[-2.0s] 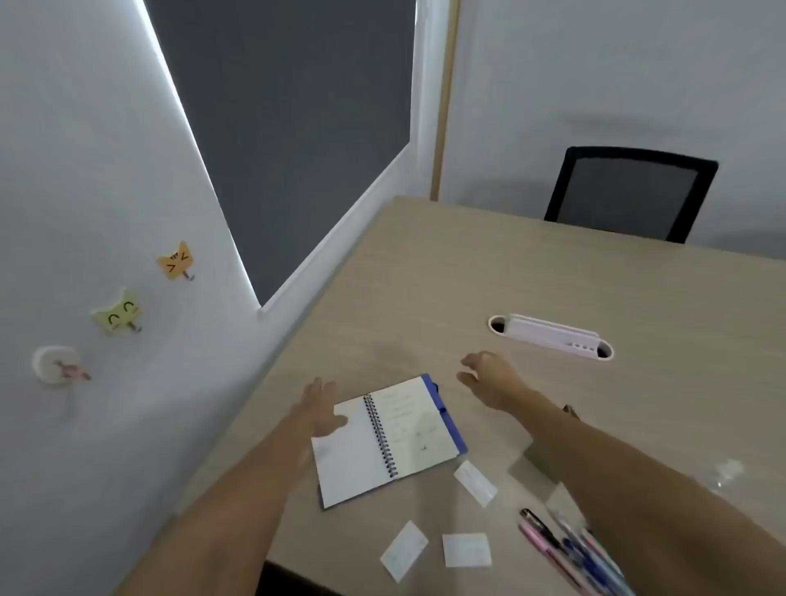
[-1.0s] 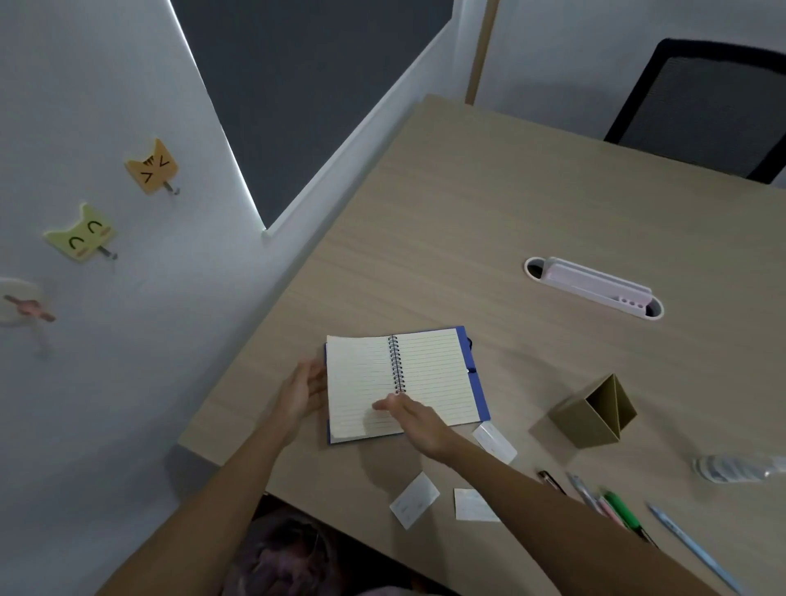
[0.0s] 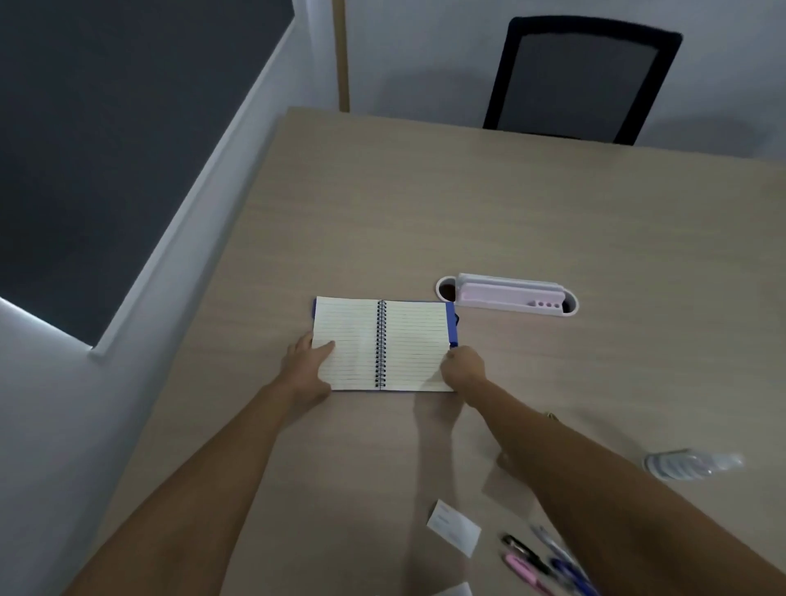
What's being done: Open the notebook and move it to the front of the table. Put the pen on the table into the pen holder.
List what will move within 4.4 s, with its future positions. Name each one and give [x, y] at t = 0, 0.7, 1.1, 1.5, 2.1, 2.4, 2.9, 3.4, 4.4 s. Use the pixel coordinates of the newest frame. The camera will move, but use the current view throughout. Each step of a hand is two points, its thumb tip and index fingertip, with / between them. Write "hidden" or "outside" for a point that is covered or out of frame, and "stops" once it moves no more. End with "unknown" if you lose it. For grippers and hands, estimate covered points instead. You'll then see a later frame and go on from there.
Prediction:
light blue pen: [650, 548] [650, 548] [625, 510] [575, 430] [548, 418] stops
black pen: [528, 555] [528, 555] [528, 555] [577, 572] [557, 461] [566, 459] stops
pink pen: [526, 574] [526, 574] [526, 574] [526, 574] [526, 574] outside [587, 539] [577, 473] [635, 463]
green and black marker: [606, 559] [606, 559] [606, 559] [606, 559] [592, 541] [643, 560] [613, 456] [680, 492] [719, 512]
dark blue ballpoint pen: [570, 575] [570, 575] [570, 575] [570, 575] [570, 575] [570, 575] [570, 575] [570, 575] [595, 573]
pink and mint pen: [595, 563] [595, 563] [595, 563] [595, 563] [595, 563] [595, 563] [595, 563] [595, 563] [602, 491]
left hand: [329, 388]/[328, 339] [502, 535]/[508, 525] [516, 542]/[507, 527] [566, 564]/[542, 554] [555, 450]/[543, 446] [522, 562]/[500, 532] [562, 501]/[559, 506] [569, 460]/[552, 450] [567, 573]/[567, 570]
right hand: [453, 363]/[449, 367] [650, 505]/[632, 497] [655, 528]/[658, 530] [627, 435]/[619, 422] [598, 544]/[592, 532] [609, 515]/[612, 510] [612, 444]/[606, 438] [645, 444]/[636, 438] [623, 501]/[625, 500]

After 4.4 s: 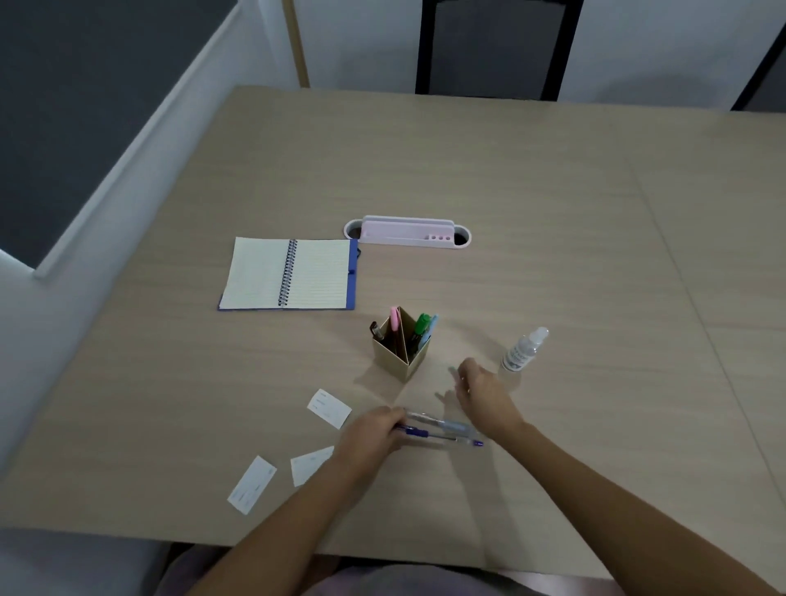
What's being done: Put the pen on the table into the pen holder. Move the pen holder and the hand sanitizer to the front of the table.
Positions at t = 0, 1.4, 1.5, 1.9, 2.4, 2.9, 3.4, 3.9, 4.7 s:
olive pen holder: [400, 345] [404, 339] [405, 337] [402, 330] [406, 294] [407, 246] stops
clear hand sanitizer bottle: [523, 350] [523, 350] [523, 350] [523, 350] [523, 350] [523, 350] [523, 350] [523, 336] [457, 232]
dark blue ballpoint pen: [440, 436] [411, 206] stops
pink and mint pen: [464, 382] [426, 229] stops
translucent gray pen: [438, 423] [470, 346] [464, 321] [418, 228] stops
left hand: [404, 428]/[406, 427] [384, 336]/[392, 329] [384, 335]/[390, 328] [384, 327]/[390, 320] [387, 274]/[398, 265] [392, 221]/[399, 219] [395, 298]/[392, 292] [407, 337]/[398, 312] [408, 337]/[400, 312]
right hand: [459, 376]/[464, 377] [479, 344]/[478, 350] [472, 322]/[470, 325] [426, 337]/[427, 330] [433, 312]/[423, 305] [428, 253]/[420, 249] [434, 328]/[434, 321] [500, 342]/[520, 342] [446, 261]/[464, 249]

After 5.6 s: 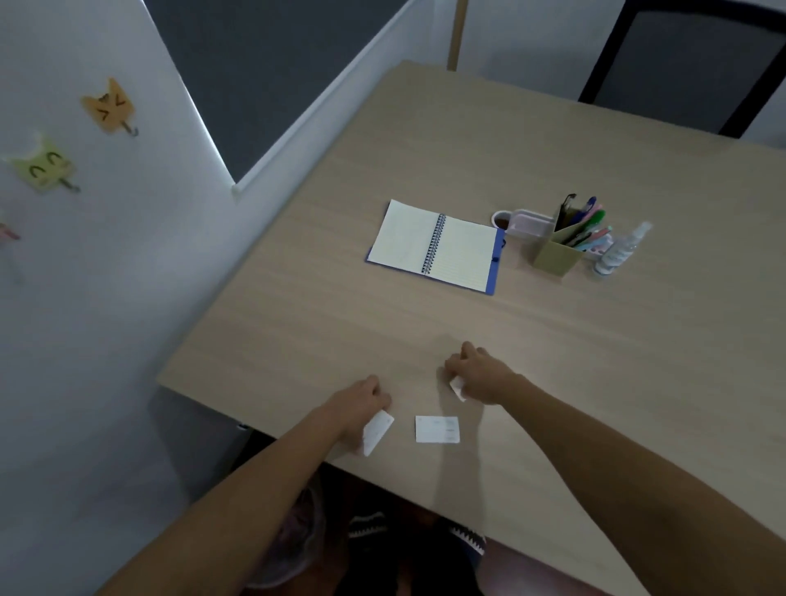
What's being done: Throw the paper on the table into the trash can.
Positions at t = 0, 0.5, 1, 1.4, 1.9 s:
white paper slip: [458, 387] [403, 415] [340, 447] [262, 517] [241, 537]
white paper slip: [437, 429] [441, 434] [344, 449] [263, 528] [241, 537]
white paper slip: [377, 431] [352, 436] [265, 530] outside [234, 547]
left hand: [358, 450]/[378, 410] [355, 436]/[343, 430] [250, 537]/[258, 533] outside [246, 565]/[245, 558]
right hand: [465, 390]/[449, 372] [459, 431]/[405, 418] [346, 454]/[337, 432] [265, 516]/[267, 507] [275, 514]/[279, 509]

